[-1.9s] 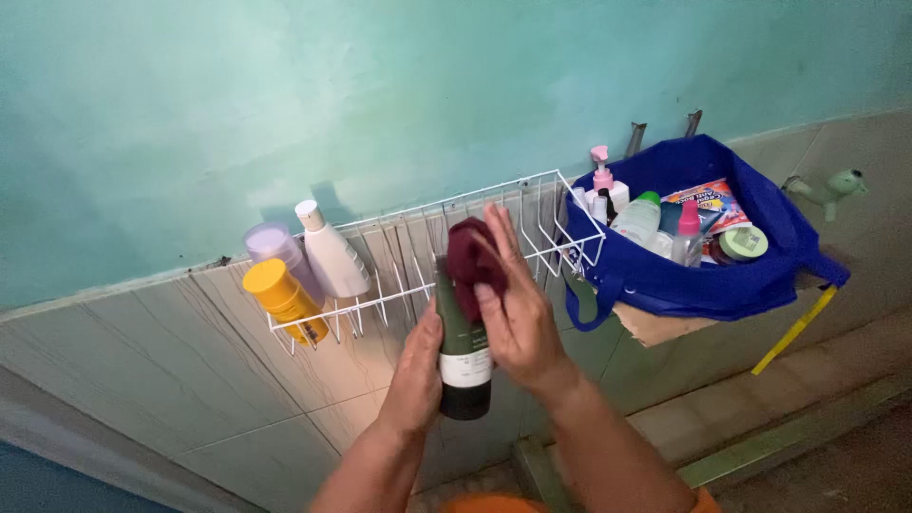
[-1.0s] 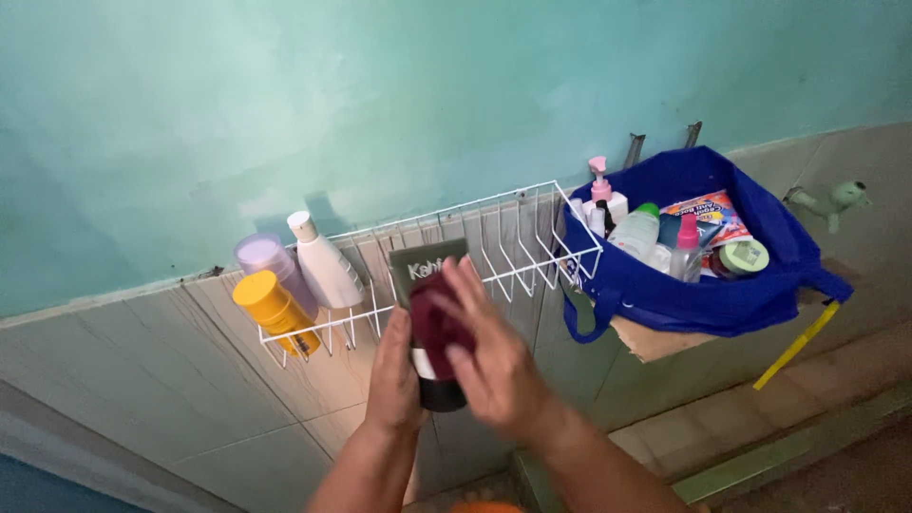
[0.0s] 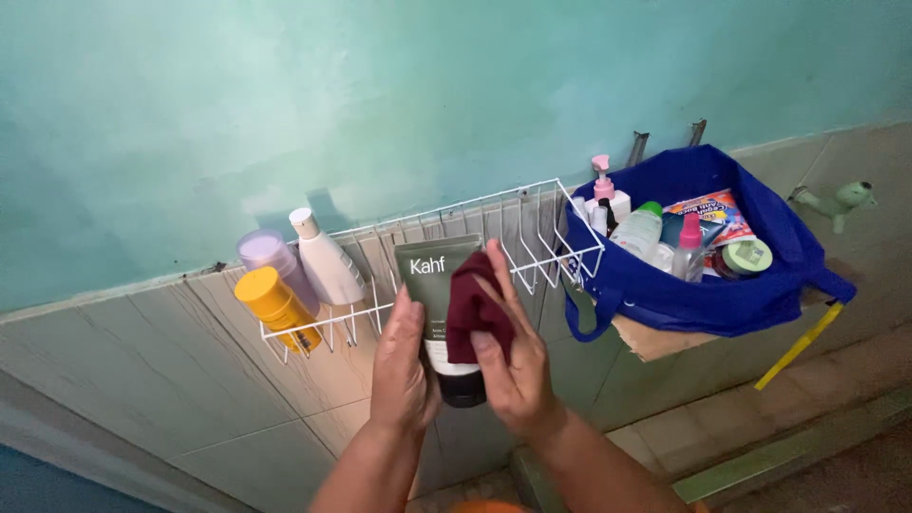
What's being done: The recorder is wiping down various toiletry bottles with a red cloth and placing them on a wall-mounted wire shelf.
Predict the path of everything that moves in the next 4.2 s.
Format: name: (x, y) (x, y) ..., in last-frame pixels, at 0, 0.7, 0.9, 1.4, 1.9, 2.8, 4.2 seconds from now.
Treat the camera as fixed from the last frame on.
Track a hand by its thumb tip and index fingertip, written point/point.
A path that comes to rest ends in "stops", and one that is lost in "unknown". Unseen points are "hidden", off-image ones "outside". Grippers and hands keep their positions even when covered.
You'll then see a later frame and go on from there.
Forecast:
dark red cloth: (475, 306) (448, 331) (452, 337) (446, 323) (450, 315) (461, 303) (425, 355)
olive green Kahf tube: (446, 319) (455, 337) (446, 332) (449, 332) (449, 349) (456, 349) (441, 312)
left hand: (412, 304)/(426, 267) (426, 330)/(457, 291) (412, 320)/(440, 281) (408, 328)/(437, 298) (414, 329)/(454, 309) (421, 327)/(458, 307) (404, 311)/(449, 296)
right hand: (483, 329)/(474, 273) (460, 353)/(449, 307) (460, 351)/(454, 308) (464, 344)/(449, 298) (461, 343)/(469, 264) (471, 323)/(478, 250) (445, 381)/(420, 327)

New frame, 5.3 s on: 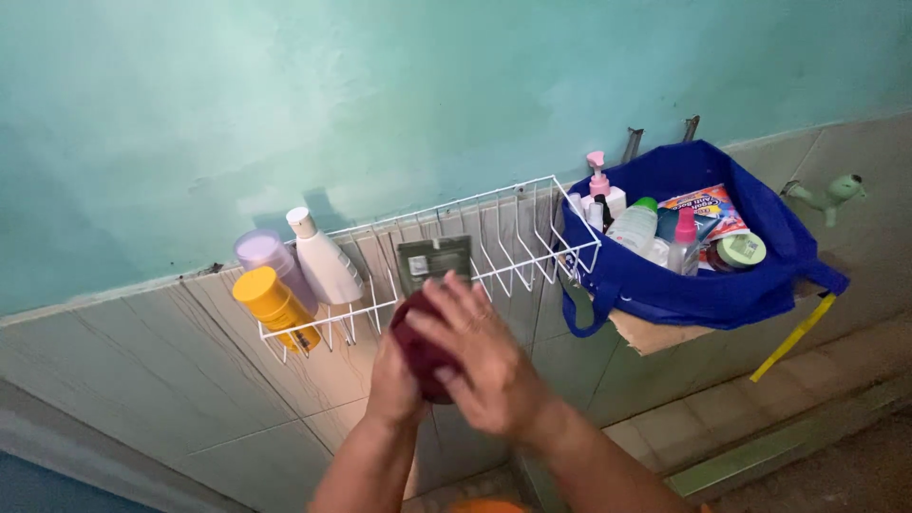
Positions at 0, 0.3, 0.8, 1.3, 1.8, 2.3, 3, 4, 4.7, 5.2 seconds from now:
dark red cloth: (422, 346) (451, 302) (472, 289) (468, 295) (459, 336) (467, 282) (442, 323) (458, 289) (468, 292) (453, 287)
olive green Kahf tube: (437, 311) (447, 329) (451, 336) (440, 328) (436, 316) (458, 327) (449, 316) (451, 332) (455, 348) (463, 359)
left hand: (390, 322)/(427, 294) (411, 311)/(447, 291) (427, 321)/(460, 296) (406, 316)/(436, 295) (413, 298)/(398, 262) (435, 313)/(467, 284) (409, 322)/(442, 296) (422, 322)/(459, 302) (423, 336)/(455, 300) (440, 341)/(470, 311)
right hand: (438, 357)/(420, 310) (463, 324)/(469, 251) (477, 311)/(490, 243) (472, 315)/(480, 247) (464, 364)/(462, 297) (474, 306)/(482, 239) (451, 343)/(438, 292) (471, 313)/(481, 237) (476, 319)/(488, 242) (461, 315)/(450, 262)

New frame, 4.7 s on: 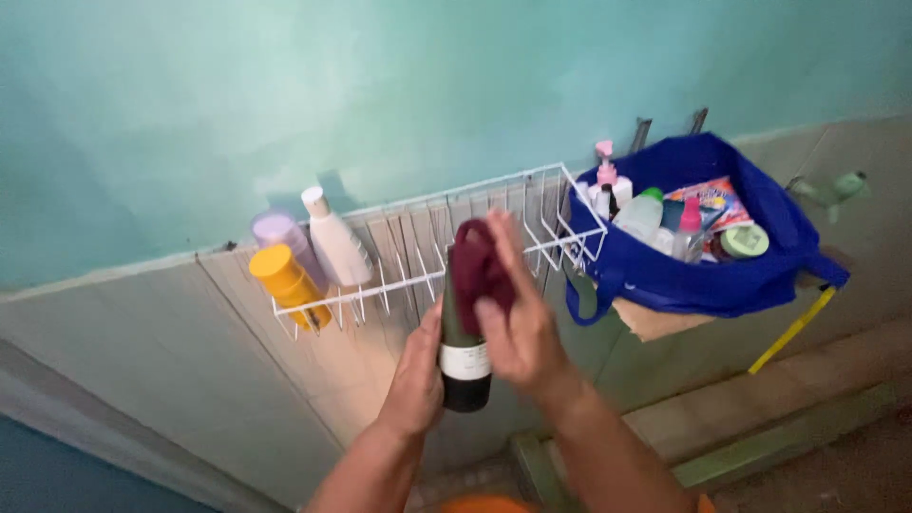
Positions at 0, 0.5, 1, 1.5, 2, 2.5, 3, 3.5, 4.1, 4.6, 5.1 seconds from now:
dark red cloth: (480, 271) (465, 265) (468, 263) (458, 291) (448, 337) (439, 336) (441, 315) (477, 259) (453, 191) (410, 166) (348, 199)
olive green Kahf tube: (463, 329) (470, 341) (462, 325) (444, 315) (404, 284) (423, 291) (432, 296) (452, 304) (409, 266) (363, 225) (326, 250)
left hand: (432, 316)/(463, 282) (449, 322)/(478, 294) (429, 312)/(452, 282) (425, 319)/(449, 280) (380, 292)/(391, 252) (403, 292)/(396, 248) (405, 305)/(442, 283) (453, 311)/(455, 275) (413, 273)/(413, 235) (377, 238)/(354, 193) (296, 247)/(257, 195)
right hand: (487, 297)/(500, 221) (472, 293)/(462, 240) (473, 287)/(481, 209) (460, 318)/(481, 238) (444, 366)/(446, 300) (446, 364)/(441, 304) (448, 339)/(451, 263) (483, 282)/(492, 210) (442, 211)/(429, 186) (402, 177)/(396, 155) (362, 211)/(346, 186)

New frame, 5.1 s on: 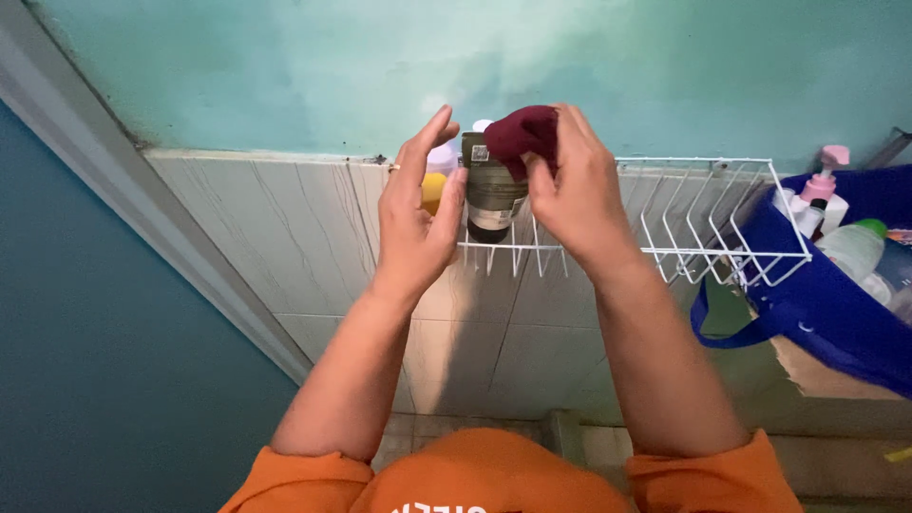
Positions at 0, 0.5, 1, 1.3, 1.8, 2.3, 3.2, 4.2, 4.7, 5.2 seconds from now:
dark red cloth: (522, 137) (498, 159) (503, 165) (527, 161) (567, 166) (642, 189) outside outside outside outside
olive green Kahf tube: (493, 185) (483, 208) (489, 211) stops
dark blue Kahf tube: (896, 265) (896, 265) (896, 265) (896, 265) (896, 265) (896, 265) hidden hidden hidden outside
left hand: (460, 174)/(445, 110) (460, 190)/(455, 136) (471, 194)/(471, 141) (473, 195)/(471, 142) (485, 202)/(486, 150) (585, 220)/(598, 164) (875, 258)/outside outside outside outside
right hand: (531, 153)/(526, 122) (509, 177)/(508, 143) (511, 180)/(504, 142) (529, 173)/(533, 138) (564, 177)/(568, 147) (639, 200)/(649, 168) outside outside (910, 258)/outside outside

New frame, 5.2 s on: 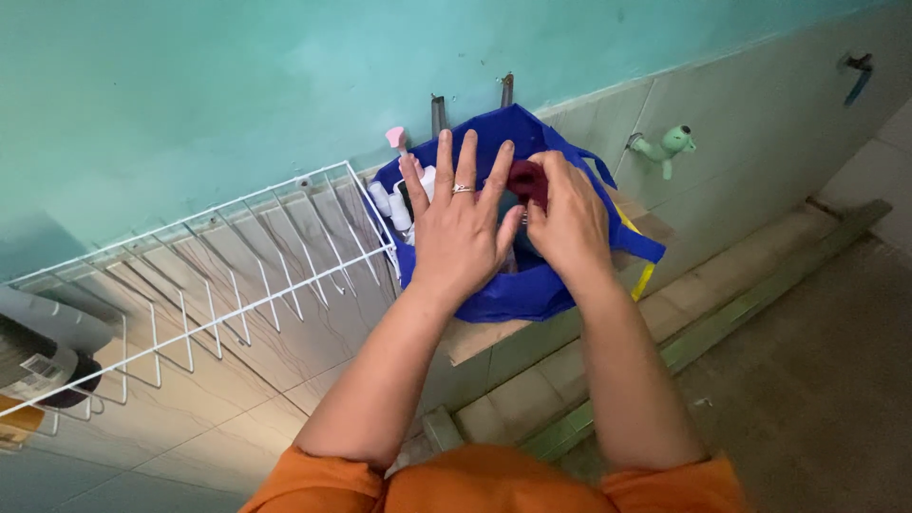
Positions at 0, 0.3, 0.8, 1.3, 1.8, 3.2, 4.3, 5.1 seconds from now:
dark red cloth: (526, 181) (542, 177) (574, 165) (560, 167) (576, 183) (51, 369) (86, 358) (133, 285)
dark blue Kahf tube: (514, 218) (524, 212) (529, 209) (511, 209) (459, 187) (103, 408) (132, 393) (204, 365)
left hand: (521, 211)/(508, 143) (519, 205)/(508, 141) (519, 222)/(501, 136) (508, 226)/(491, 150) (463, 213)/(413, 165) (61, 383)/(105, 302) (94, 375)/(177, 299) (206, 360)/(235, 301)
right hand: (532, 200)/(534, 162) (548, 192)/(551, 156) (584, 182)/(584, 143) (573, 193)/(570, 147) (562, 187)/(571, 147) (63, 378)/outside (118, 357)/(24, 324) (156, 287)/(112, 262)

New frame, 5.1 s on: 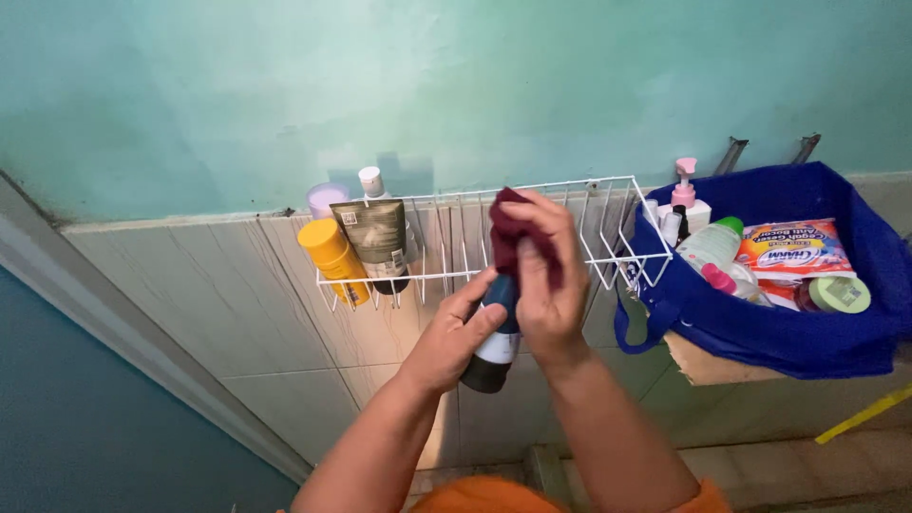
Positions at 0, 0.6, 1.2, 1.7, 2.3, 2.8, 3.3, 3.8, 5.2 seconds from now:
dark red cloth: (514, 232) (445, 326) (463, 309) (495, 243) (512, 242) (507, 261) (490, 279) (557, 242) (536, 298)
dark blue Kahf tube: (499, 311) (468, 262) (484, 265) (493, 295) (501, 301) (502, 312) (496, 321) (496, 298) (491, 312)
left hand: (496, 308)/(509, 272) (440, 259)/(480, 232) (448, 262)/(487, 237) (466, 264)/(494, 240) (477, 270)/(503, 248) (479, 284)/(507, 257) (480, 296)/(506, 276) (470, 275)/(507, 270) (475, 297)/(493, 270)
right hand: (527, 238)/(512, 211) (460, 333)/(426, 281) (474, 325)/(450, 268) (498, 258)/(495, 200) (513, 252)/(511, 187) (510, 267)/(503, 204) (494, 297)/(487, 244) (568, 249)/(554, 216) (529, 323)/(542, 261)

